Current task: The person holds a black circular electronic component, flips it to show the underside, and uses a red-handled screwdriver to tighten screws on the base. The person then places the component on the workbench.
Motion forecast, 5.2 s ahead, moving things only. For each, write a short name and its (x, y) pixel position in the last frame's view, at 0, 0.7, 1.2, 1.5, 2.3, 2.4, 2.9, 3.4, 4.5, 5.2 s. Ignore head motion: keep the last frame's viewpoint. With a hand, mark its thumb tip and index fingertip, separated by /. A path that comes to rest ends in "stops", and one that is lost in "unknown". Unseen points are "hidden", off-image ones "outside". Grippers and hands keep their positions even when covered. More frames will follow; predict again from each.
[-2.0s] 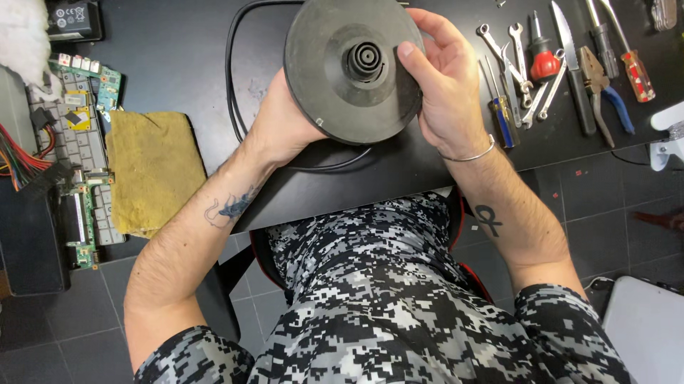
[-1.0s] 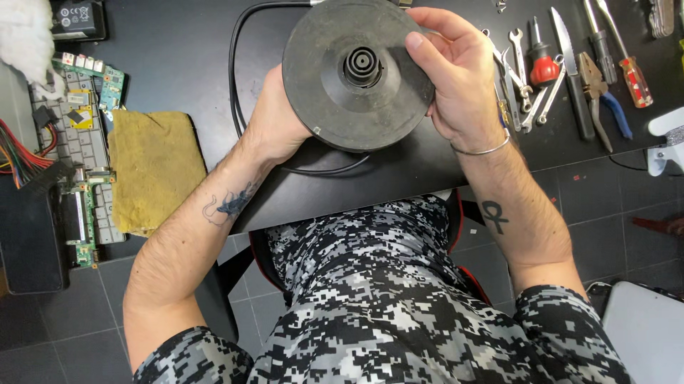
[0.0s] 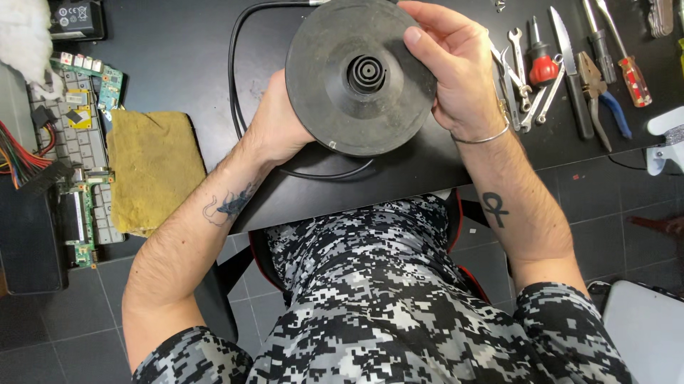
black round kettle base with power cord: (361, 77) (361, 77) (365, 75) (368, 70) (357, 79) (356, 77) (361, 75) (367, 66) (328, 53) (309, 66)
left hand: (356, 124)/(340, 48) (357, 123)/(341, 48) (353, 122)/(339, 48) (320, 119)/(336, 54) (336, 88)/(336, 61) (337, 88)/(335, 60) (342, 92)/(335, 55) (333, 75)/outside (304, 101)/(334, 26) (288, 87)/(321, 41)
right hand: (407, 34)/(400, 8) (399, 43)/(398, 14) (404, 42)/(404, 13) (409, 38)/(410, 10) (399, 46)/(395, 17) (395, 52)/(395, 16) (374, 71)/(389, 16) (434, 59)/(389, 46) (319, 121)/(358, 24) (326, 106)/(352, 22)

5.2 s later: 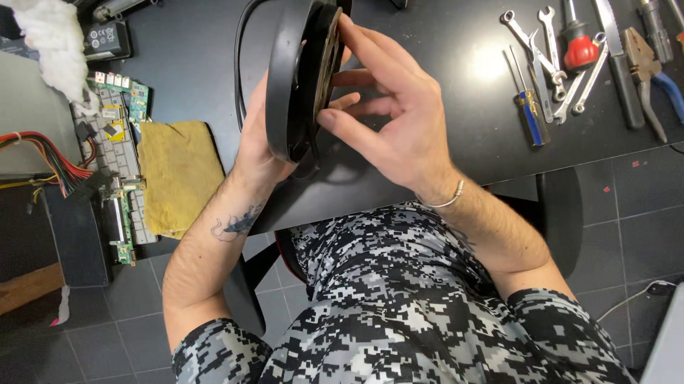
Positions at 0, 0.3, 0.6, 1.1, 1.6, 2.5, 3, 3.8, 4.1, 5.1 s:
black round kettle base with power cord: (302, 73) (301, 69) (298, 67) (297, 68) (303, 71) (322, 84) (325, 89) (337, 96) (354, 113) (336, 90)
left hand: (279, 97)/(316, 44) (283, 81)/(315, 41) (258, 70)/(330, 40) (243, 56)/(327, 47) (258, 69)/(337, 44) (240, 59)/(332, 69) (227, 67)/(330, 66) (264, 156)/(323, 79) (300, 209)/(354, 90) (272, 133)/(326, 81)
right hand: (323, 111)/(342, 23) (320, 107)/(337, 16) (322, 96)/(335, 19) (322, 116)/(328, 27) (324, 120)/(332, 10) (313, 141)/(331, 21) (305, 133)/(357, 30) (321, 125)/(375, 69) (330, 138)/(403, 93) (331, 128)/(380, 65)

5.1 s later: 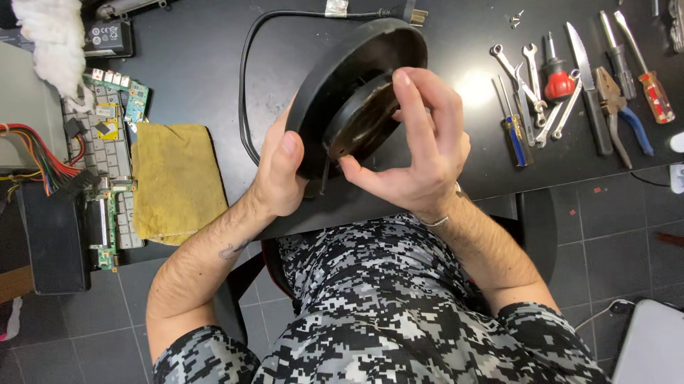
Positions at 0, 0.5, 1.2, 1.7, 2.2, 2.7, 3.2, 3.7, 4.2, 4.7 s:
black round kettle base with power cord: (355, 99) (355, 95) (355, 90) (353, 88) (356, 90) (357, 89) (355, 87) (366, 111) (358, 99) (354, 89)
left hand: (298, 134)/(344, 91) (291, 129)/(341, 102) (267, 97)/(324, 87) (261, 100)/(309, 96) (263, 101)/(315, 79) (263, 106)/(314, 98) (260, 103)/(314, 99) (298, 190)/(342, 105) (338, 152)/(328, 91) (331, 129)/(324, 82)
right hand: (343, 135)/(399, 79) (337, 138)/(392, 68) (337, 135)/(385, 56) (337, 132)/(380, 57) (347, 134)/(373, 57) (339, 132)/(383, 63) (335, 128)/(390, 60) (341, 143)/(402, 101) (336, 140)/(396, 80) (325, 145)/(398, 61)

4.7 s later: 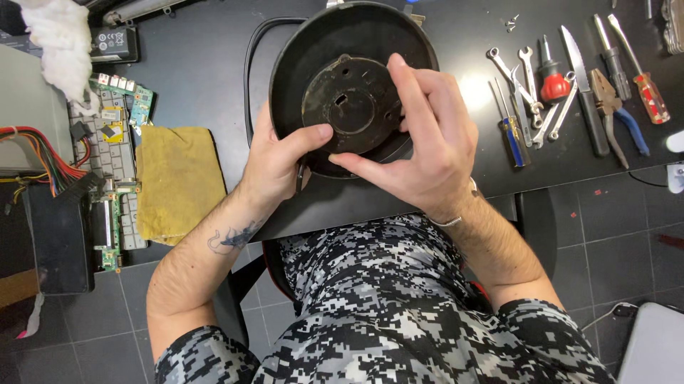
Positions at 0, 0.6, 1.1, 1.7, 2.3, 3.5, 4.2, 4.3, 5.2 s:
black round kettle base with power cord: (353, 90) (352, 90) (359, 102) (359, 108) (350, 108) (362, 120) (361, 120) (364, 121) (366, 127)
left hand: (330, 128)/(324, 83) (311, 107)/(324, 77) (318, 123)/(354, 79) (352, 150)/(352, 65) (339, 127)/(360, 75) (321, 118)/(348, 107) (323, 122)/(342, 103) (324, 120)/(342, 102) (327, 136)/(348, 115)
right hand: (325, 144)/(395, 61) (338, 139)/(386, 63) (358, 151)/(370, 68) (362, 157)/(376, 67) (361, 156)/(370, 63) (339, 163)/(377, 84) (343, 173)/(376, 107) (351, 169)/(378, 110) (357, 176)/(393, 118)

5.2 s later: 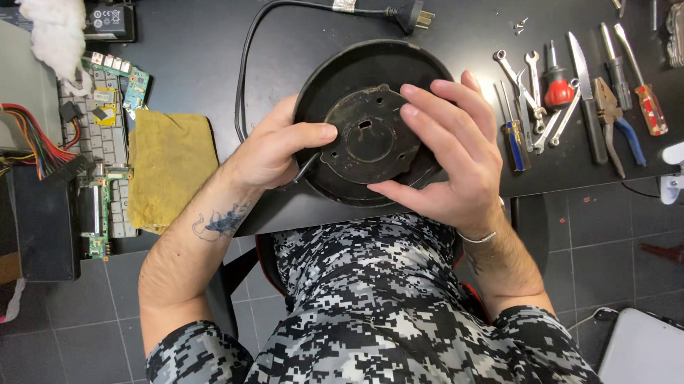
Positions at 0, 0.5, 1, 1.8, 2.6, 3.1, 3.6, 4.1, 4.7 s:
black round kettle base with power cord: (374, 123) (379, 127) (375, 128) (363, 124) (365, 115) (377, 117) (381, 118) (399, 99) (415, 108)
left hand: (333, 129)/(355, 109) (334, 107)/(370, 115) (336, 127)/(376, 116) (335, 118)/(375, 110) (350, 140)/(362, 100) (360, 144)/(365, 107) (368, 130)/(364, 113) (351, 137)/(358, 81) (371, 172)/(381, 101)
right hand: (363, 172)/(404, 114) (350, 158)/(388, 126) (367, 164)/(397, 125) (367, 170)/(388, 119) (365, 154)/(374, 124) (394, 128)/(412, 97) (394, 125)/(417, 107) (418, 106)/(432, 73) (447, 107)/(443, 79)

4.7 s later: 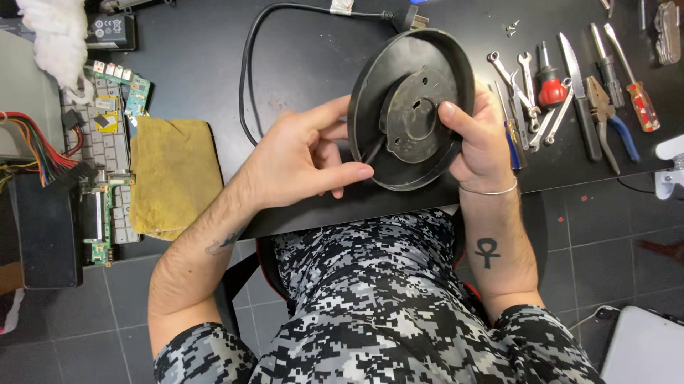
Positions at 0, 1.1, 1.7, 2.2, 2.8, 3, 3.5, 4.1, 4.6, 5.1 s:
black round kettle base with power cord: (411, 110) (414, 110) (423, 106) (390, 131) (388, 128) (388, 127) (411, 174) (412, 173) (379, 151) (340, 70)
left hand: (370, 172)/(378, 103) (338, 166)/(376, 106) (339, 136)/(360, 85) (384, 146)/(379, 130) (379, 144)/(361, 146) (386, 140)/(372, 144) (388, 191)/(416, 186) (413, 206)/(428, 203) (356, 174)/(353, 154) (336, 90)/(326, 64)
right hand: (443, 108)/(439, 82) (440, 109)/(444, 78) (447, 109)/(453, 73) (401, 134)/(436, 85) (405, 144)/(430, 101) (401, 141)/(427, 97) (441, 185)/(435, 180) (447, 179)/(440, 188) (412, 152)/(448, 127) (541, 23)/(536, 22)

